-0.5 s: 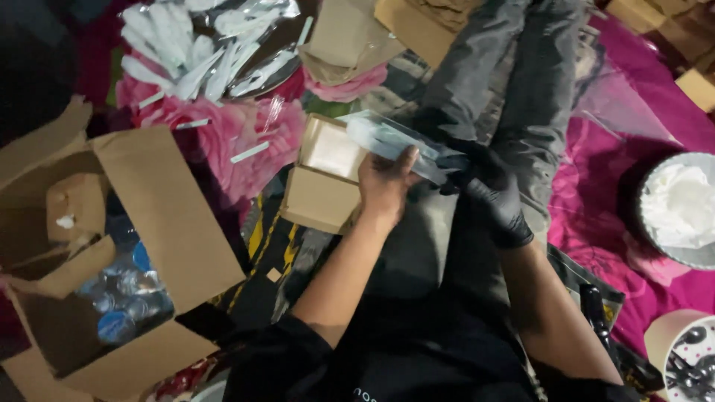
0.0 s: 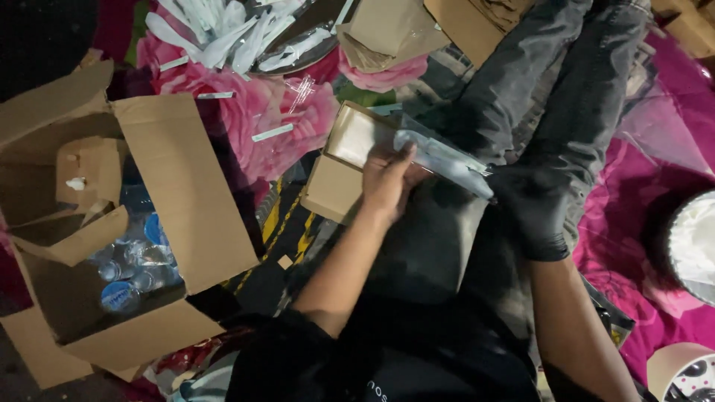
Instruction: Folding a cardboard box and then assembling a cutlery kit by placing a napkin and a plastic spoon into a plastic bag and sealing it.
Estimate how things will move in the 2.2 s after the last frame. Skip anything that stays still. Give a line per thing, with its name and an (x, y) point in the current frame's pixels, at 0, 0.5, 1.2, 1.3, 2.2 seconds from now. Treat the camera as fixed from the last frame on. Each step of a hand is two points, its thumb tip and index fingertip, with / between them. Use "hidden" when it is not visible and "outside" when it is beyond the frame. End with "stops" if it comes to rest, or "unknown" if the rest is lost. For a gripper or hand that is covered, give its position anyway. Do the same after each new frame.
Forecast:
clear plastic bag with napkin and spoon: (444, 162) (475, 159) (481, 161) (485, 162) (489, 163)
left hand: (414, 145)/(408, 147) (297, 155)/(281, 139) (294, 141)/(288, 123) (308, 149)/(291, 116) (302, 144)/(293, 132)
right hand: (479, 177)/(497, 171) (524, 173)/(525, 180) (522, 176)/(525, 169) (529, 178)/(536, 172) (533, 177)/(541, 175)

